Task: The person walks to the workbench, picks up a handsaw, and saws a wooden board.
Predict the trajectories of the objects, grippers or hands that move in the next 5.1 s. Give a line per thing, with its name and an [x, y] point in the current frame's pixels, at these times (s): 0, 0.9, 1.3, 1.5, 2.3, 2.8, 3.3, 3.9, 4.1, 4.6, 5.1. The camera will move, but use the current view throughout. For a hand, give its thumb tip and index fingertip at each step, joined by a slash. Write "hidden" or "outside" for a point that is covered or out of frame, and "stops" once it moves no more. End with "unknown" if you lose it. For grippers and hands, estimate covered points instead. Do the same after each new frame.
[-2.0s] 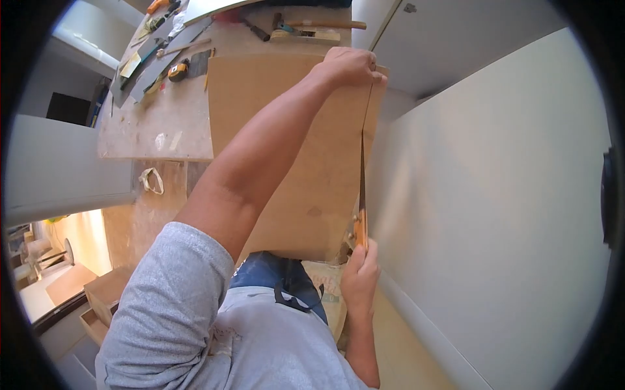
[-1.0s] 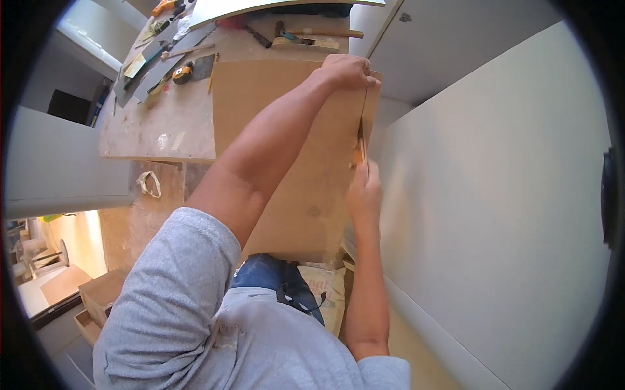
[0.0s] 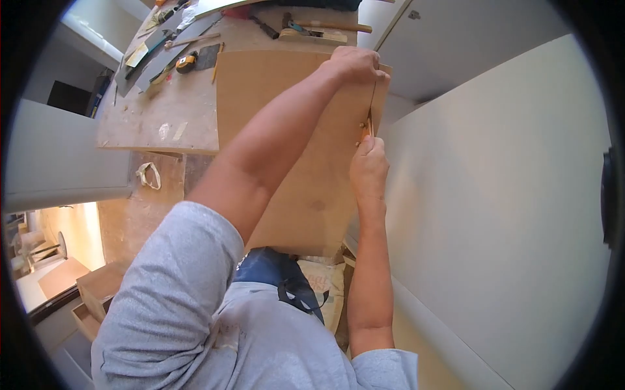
handsaw with orange wooden handle: [368, 126] [365, 164] [364, 200] [367, 136] [364, 191] [364, 188] [364, 182] [360, 208] [367, 133] [365, 143] [366, 145]
right hand: [370, 135]/[367, 143] [364, 185]/[361, 192] [365, 219]/[360, 221] [368, 151]/[364, 159] [364, 216]/[359, 219] [364, 214]/[358, 221] [363, 206]/[359, 212] [360, 228]/[356, 230] [364, 147]/[364, 155] [364, 158]/[362, 165] [365, 161]/[362, 168]

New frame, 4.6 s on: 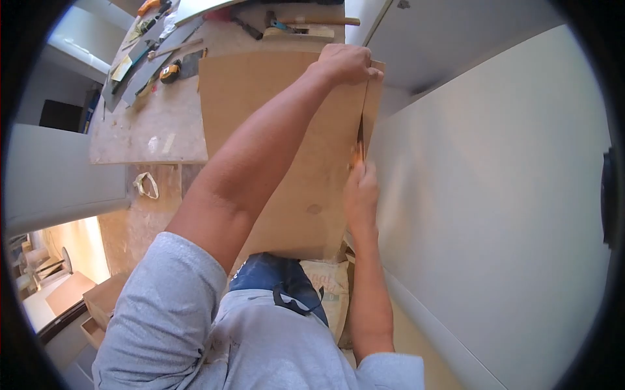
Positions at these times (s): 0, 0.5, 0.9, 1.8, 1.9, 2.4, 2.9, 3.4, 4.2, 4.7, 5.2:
handsaw with orange wooden handle: [359, 146] [360, 148] [357, 212] [359, 186] [357, 208] [357, 211] [355, 218] [359, 217] [360, 137] [359, 139] [358, 153]
right hand: [359, 162]/[357, 169] [360, 166]/[357, 173] [358, 231]/[353, 234] [359, 205]/[356, 213] [355, 223]/[353, 228] [357, 235]/[354, 241] [357, 235]/[353, 240] [356, 233]/[355, 240] [362, 148]/[362, 161] [360, 149]/[361, 160] [358, 166]/[356, 175]

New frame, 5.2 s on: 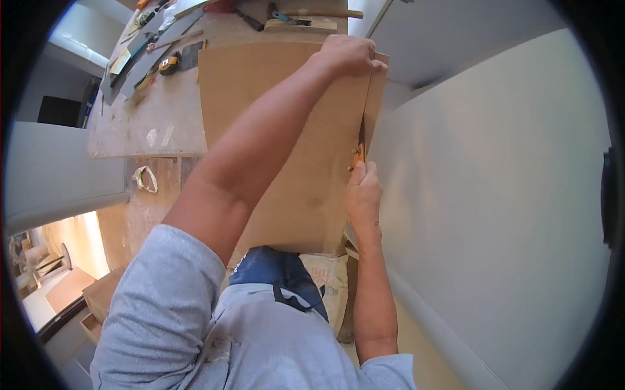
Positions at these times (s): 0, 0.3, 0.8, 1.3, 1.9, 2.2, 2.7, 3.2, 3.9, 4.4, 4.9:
handsaw with orange wooden handle: [361, 146] [361, 206] [361, 156] [362, 135] [364, 176] [364, 134] [360, 148] [361, 163] [361, 133] stops
right hand: [361, 159]/[359, 168] [361, 228]/[358, 236] [363, 179]/[362, 179] [366, 152]/[364, 160] [367, 204]/[360, 205] [367, 148]/[363, 154] [362, 168]/[359, 172] [361, 185]/[358, 188] [365, 146]/[361, 157] [365, 146]/[360, 155] [361, 150]/[361, 158]

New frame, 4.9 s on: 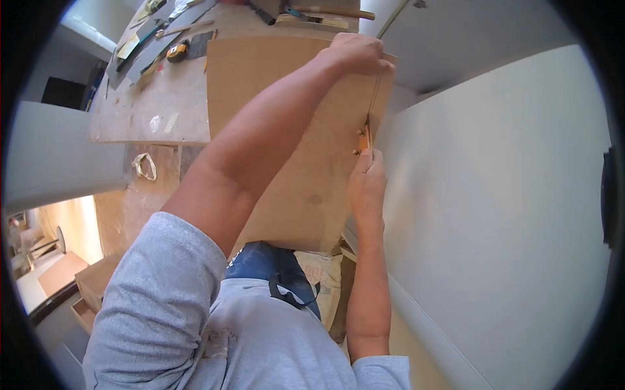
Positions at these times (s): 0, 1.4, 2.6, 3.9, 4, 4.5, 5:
handsaw with orange wooden handle: [365, 135] [361, 197] [364, 138] [357, 201] [356, 212] [358, 216] [360, 210]
right hand: [367, 150]/[366, 159] [361, 226]/[355, 227] [365, 153]/[362, 158] [357, 235]/[350, 235] [358, 237]/[352, 235] [355, 242]/[348, 246] [360, 242]/[353, 248]

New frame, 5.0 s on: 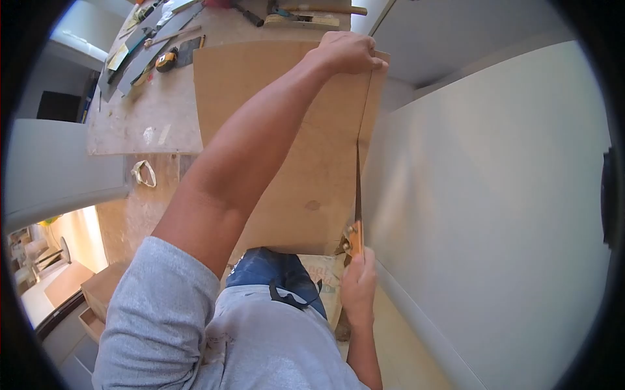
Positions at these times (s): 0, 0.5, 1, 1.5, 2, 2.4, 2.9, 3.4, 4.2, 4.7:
handsaw with orange wooden handle: [358, 217] [359, 208] [355, 204] [357, 192] [358, 175] [358, 144] [358, 144] [356, 151] [355, 215] [356, 189]
right hand: [359, 251]/[352, 255] [360, 243]/[354, 241] [356, 236]/[351, 235] [357, 223]/[352, 223] [360, 200]/[355, 206] [361, 160]/[356, 169] [358, 154]/[356, 162] [356, 168]/[353, 174] [356, 245]/[352, 248] [360, 215]/[354, 220]

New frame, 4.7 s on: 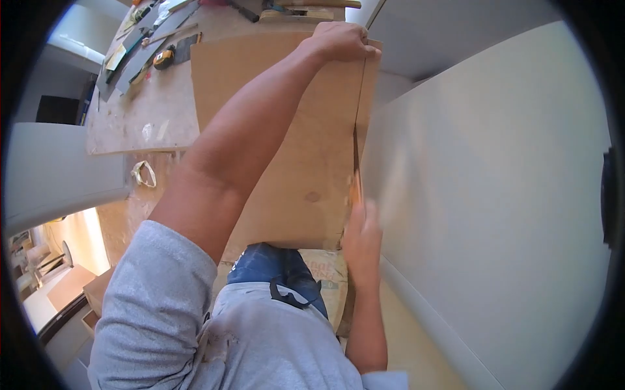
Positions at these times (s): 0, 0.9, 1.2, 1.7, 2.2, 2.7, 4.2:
handsaw with orange wooden handle: [356, 176] [357, 139] [359, 173] [359, 164] [359, 165] [358, 154] [356, 146]
right hand: [361, 202]/[356, 209] [359, 153]/[357, 159] [358, 206]/[367, 195] [358, 192]/[363, 189] [358, 194]/[361, 194] [357, 178]/[361, 181] [352, 165]/[359, 167]

